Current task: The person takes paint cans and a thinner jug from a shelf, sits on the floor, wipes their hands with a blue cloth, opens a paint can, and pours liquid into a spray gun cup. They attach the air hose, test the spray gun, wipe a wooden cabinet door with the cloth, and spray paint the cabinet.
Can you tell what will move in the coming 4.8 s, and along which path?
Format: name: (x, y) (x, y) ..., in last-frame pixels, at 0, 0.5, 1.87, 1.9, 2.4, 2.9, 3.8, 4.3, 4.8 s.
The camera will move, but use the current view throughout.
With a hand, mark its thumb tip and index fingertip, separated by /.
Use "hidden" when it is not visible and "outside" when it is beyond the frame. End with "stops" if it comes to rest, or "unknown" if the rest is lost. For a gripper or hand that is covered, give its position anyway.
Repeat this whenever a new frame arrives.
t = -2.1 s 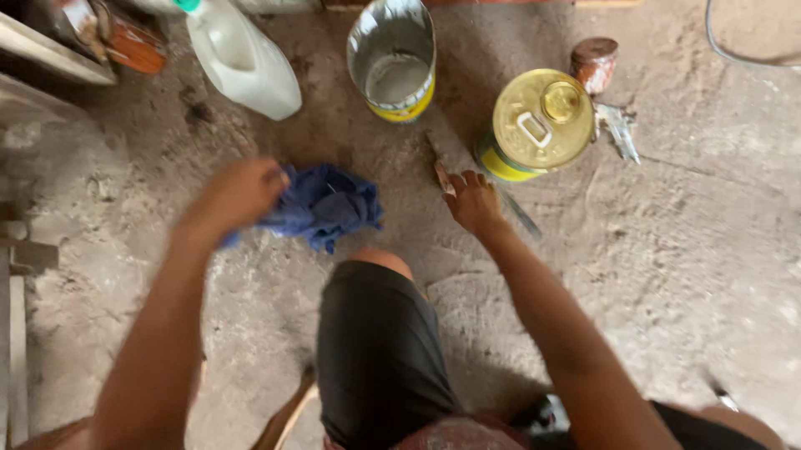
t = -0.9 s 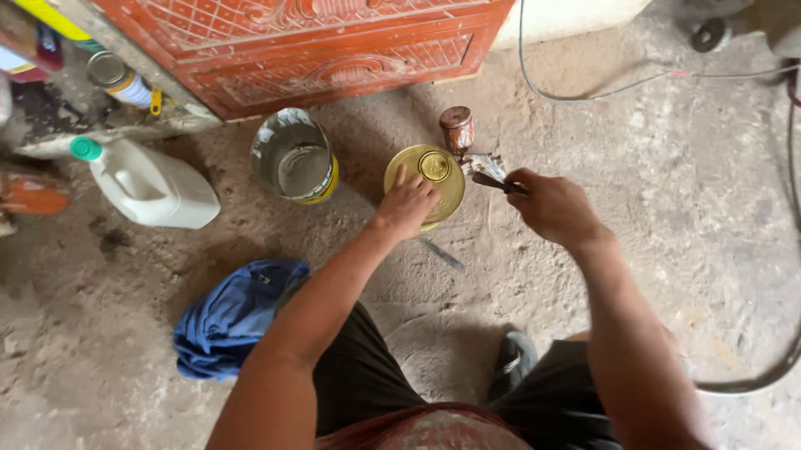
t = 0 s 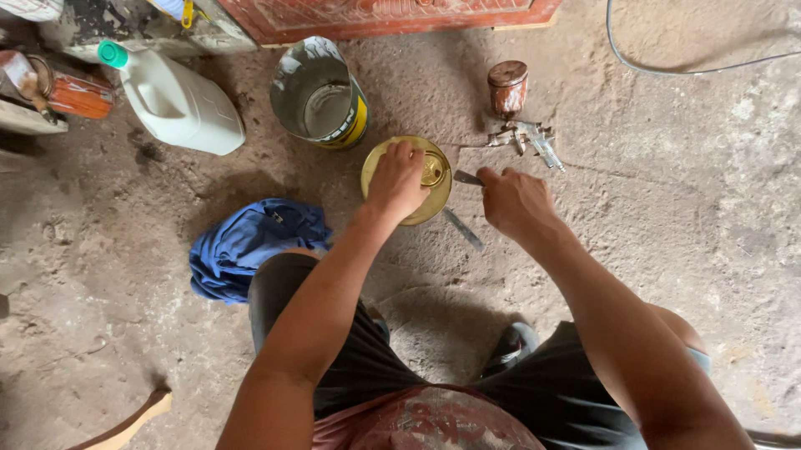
blue cloth: (248, 244) (248, 244) (248, 244) (248, 244) (248, 244) (248, 244) (248, 244) (236, 253) (278, 248)
small round metal can cap: (433, 169) (433, 169) (433, 169) (433, 169) (433, 169) (423, 160) (343, 182) (364, 168) (364, 168)
small metal scraper: (472, 179) (464, 178) (469, 182) (468, 181) (473, 177) (472, 177) (448, 256) (464, 249) (464, 249)
left hand: (427, 186)/(422, 153) (431, 170)/(431, 155) (431, 183)/(425, 147) (433, 182)/(425, 146) (450, 185)/(426, 144) (437, 184)/(422, 147) (358, 197)/(358, 178) (294, 227)/(281, 216) (282, 264)/(241, 260)
right hand: (487, 185)/(483, 180) (481, 193)/(483, 188) (476, 190)/(472, 185) (476, 189)/(472, 184) (484, 184)/(476, 182) (484, 183)/(478, 181) (456, 262)/(457, 257) (413, 267)/(404, 245) (296, 231)/(299, 213)

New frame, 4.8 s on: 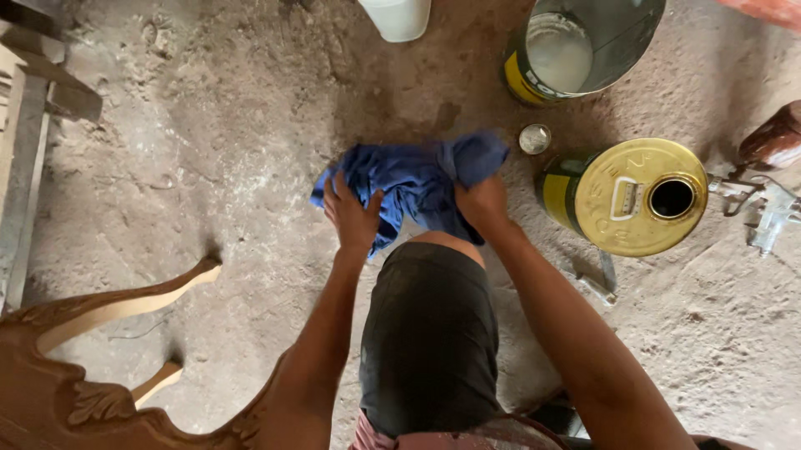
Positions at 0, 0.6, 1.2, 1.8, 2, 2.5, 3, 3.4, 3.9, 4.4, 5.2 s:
blue cloth: (407, 185) (440, 202) (452, 195) (420, 185) (402, 177) stops
metal spray gun with cup: (766, 177) (766, 177) (766, 177) (766, 177) (766, 177) outside (731, 160) (775, 199) (723, 189) (679, 131) (683, 154)
round spray gun cup lid: outside outside outside outside outside outside (796, 141) outside outside outside (720, 285)
left hand: (385, 195)/(346, 169) (386, 157)/(408, 162) (426, 167)/(438, 174) (349, 152)/(321, 142) (331, 145)/(262, 108) (780, 245)/(735, 173) (711, 179)/(701, 174) (705, 221)/(709, 211) (681, 205)/(683, 185) (624, 171)/(622, 133) (649, 147)/(657, 83)
right hand: (433, 175)/(442, 153) (427, 157)/(438, 136) (427, 133)/(437, 149) (791, 145)/(791, 145) (767, 166)/outside outside (750, 258)/(788, 253) (792, 236)/outside outside (666, 261)/(703, 241) (605, 178)/(643, 142)

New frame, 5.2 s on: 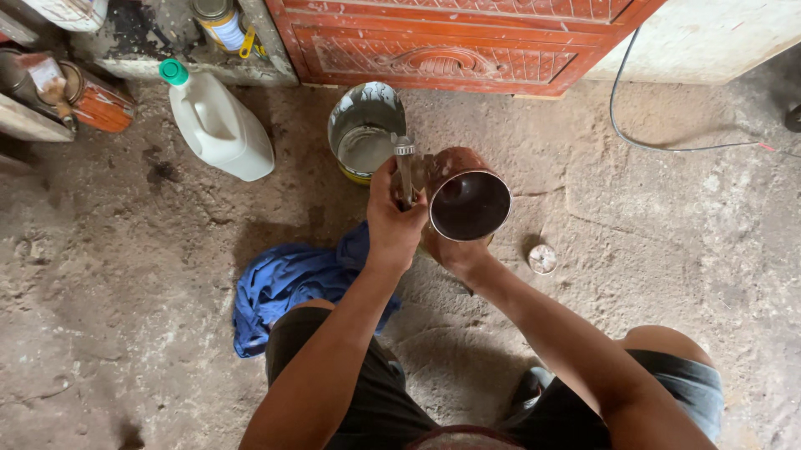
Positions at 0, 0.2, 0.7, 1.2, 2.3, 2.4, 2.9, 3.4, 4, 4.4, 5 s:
green and yellow can with gold top: (451, 219) (451, 219) (451, 217) (453, 216) (535, 214) (538, 209) (554, 209) (612, 220) (634, 235) (643, 239) (654, 241)
metal spray gun with cup: (444, 190) (442, 187) (335, 117) (364, 132) (448, 167) (449, 168) (462, 170) (488, 182) (515, 195) (516, 198) (521, 200)
left hand: (425, 193)/(406, 158) (424, 195)/(404, 157) (351, 160)/(329, 134) (364, 167)/(348, 153) (449, 191)/(446, 188) (451, 194)/(448, 190) (459, 195)/(458, 201) (473, 204)/(469, 210) (491, 214)/(488, 221) (493, 220)/(492, 227) (495, 223)/(492, 228)
right hand: (416, 221)/(420, 192) (420, 210)/(417, 188) (432, 214)/(436, 195) (452, 198)/(454, 199) (487, 241)/(518, 191) (488, 232)/(519, 186) (530, 239)/(546, 202) (586, 271)/(593, 222) (605, 283)/(593, 227) (609, 283)/(600, 233) (619, 284)/(609, 232)

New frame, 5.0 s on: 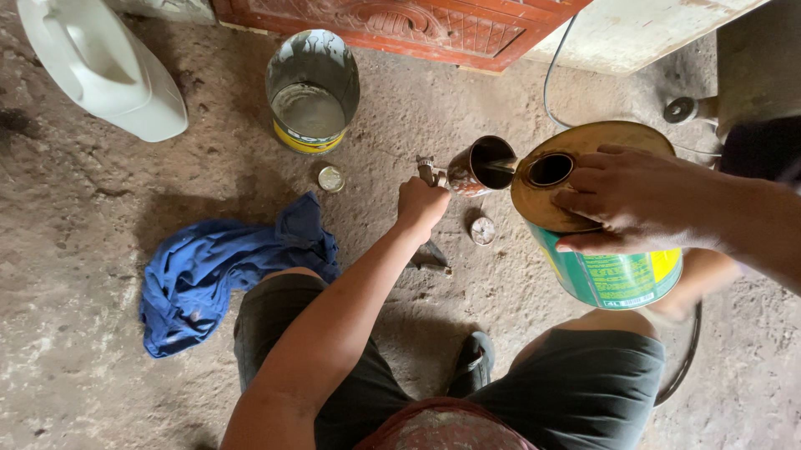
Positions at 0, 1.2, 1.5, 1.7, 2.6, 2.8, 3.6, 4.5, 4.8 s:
green and yellow can with gold top: (597, 212) (574, 202) (548, 192) (509, 178) (444, 155) stops
metal spray gun with cup: (466, 172) (457, 171) (440, 157) (424, 145) (417, 134) (440, 169) (430, 215) (520, 249) (580, 310)
round spray gun cup lid: (482, 230) (482, 230) (482, 230) (482, 230) (482, 230) (482, 230) (483, 233) (618, 267) (613, 319)
left hand: (442, 195)/(438, 201) (435, 193)/(432, 199) (422, 185)/(419, 187) (408, 174)/(403, 171) (407, 169)/(400, 153) (423, 208)/(423, 190) (413, 241)/(412, 227) (508, 272)/(509, 264) (553, 322)/(557, 312)
right hand: (569, 252)/(557, 205) (554, 255)/(539, 199) (532, 250)/(538, 199) (492, 221)/(507, 182) (459, 189)/(458, 149) (592, 237)/(608, 219) (464, 238)/(467, 206) (566, 278)/(603, 235) (676, 368)/(739, 337)

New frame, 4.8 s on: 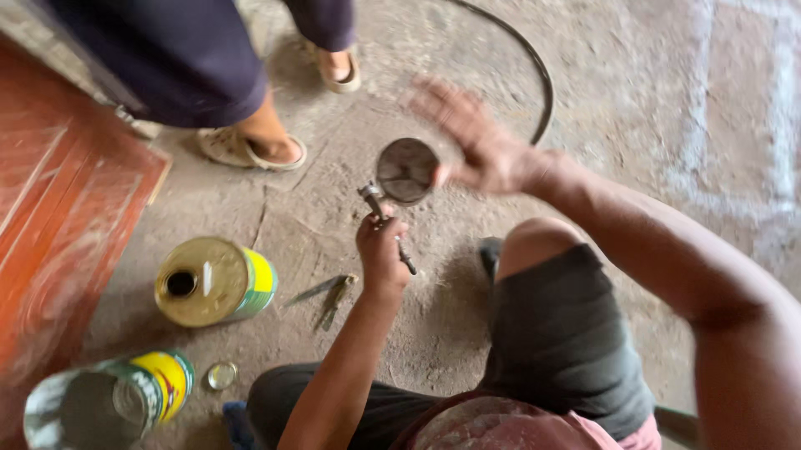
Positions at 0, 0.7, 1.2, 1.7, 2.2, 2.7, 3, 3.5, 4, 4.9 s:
metal spray gun with cup: (394, 194) (437, 164) outside outside outside hidden hidden hidden hidden outside
round spray gun cup lid: (408, 170) (429, 141) outside outside hidden hidden hidden hidden hidden hidden
long dark air hose: (538, 65) (554, 40) outside outside outside hidden hidden hidden outside hidden
left hand: (398, 223)/(390, 215) (444, 178)/(440, 165) outside outside outside unknown
right hand: (429, 178)/(417, 109) (554, 194)/(555, 188) unknown

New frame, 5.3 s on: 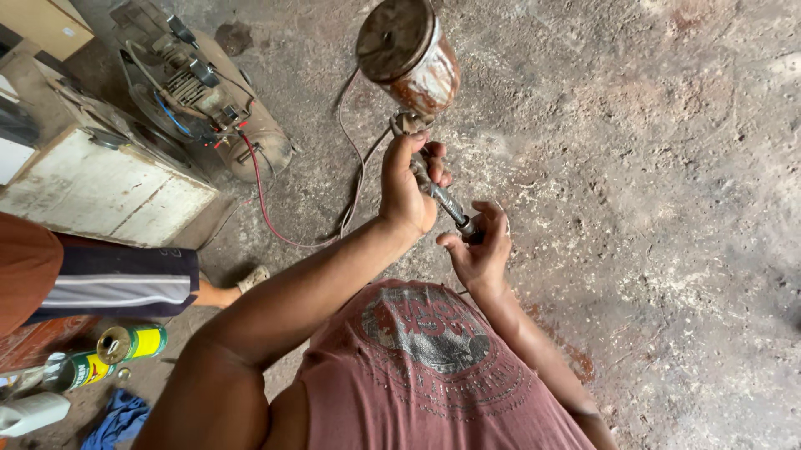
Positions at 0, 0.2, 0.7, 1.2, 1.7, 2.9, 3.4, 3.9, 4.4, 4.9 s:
metal spray gun with cup: (416, 106) (419, 124) (451, 104) (514, 25) outside outside outside outside outside outside
round spray gun cup lid: (396, 37) (403, 67) (472, 74) outside outside outside outside outside outside outside
long dark air hose: (360, 181) (356, 175) (339, 101) (339, 37) outside outside outside outside outside outside
left hand: (417, 140)/(424, 138) (429, 152)/(434, 154) (446, 133)/(449, 135) (340, 77)/(344, 93) (293, 2)/(298, 11) outside outside outside outside outside
right hand: (438, 231)/(479, 199) (445, 208)/(479, 169) (442, 161)/(443, 131) (480, 72)/(486, 61) outside outside outside outside outside outside

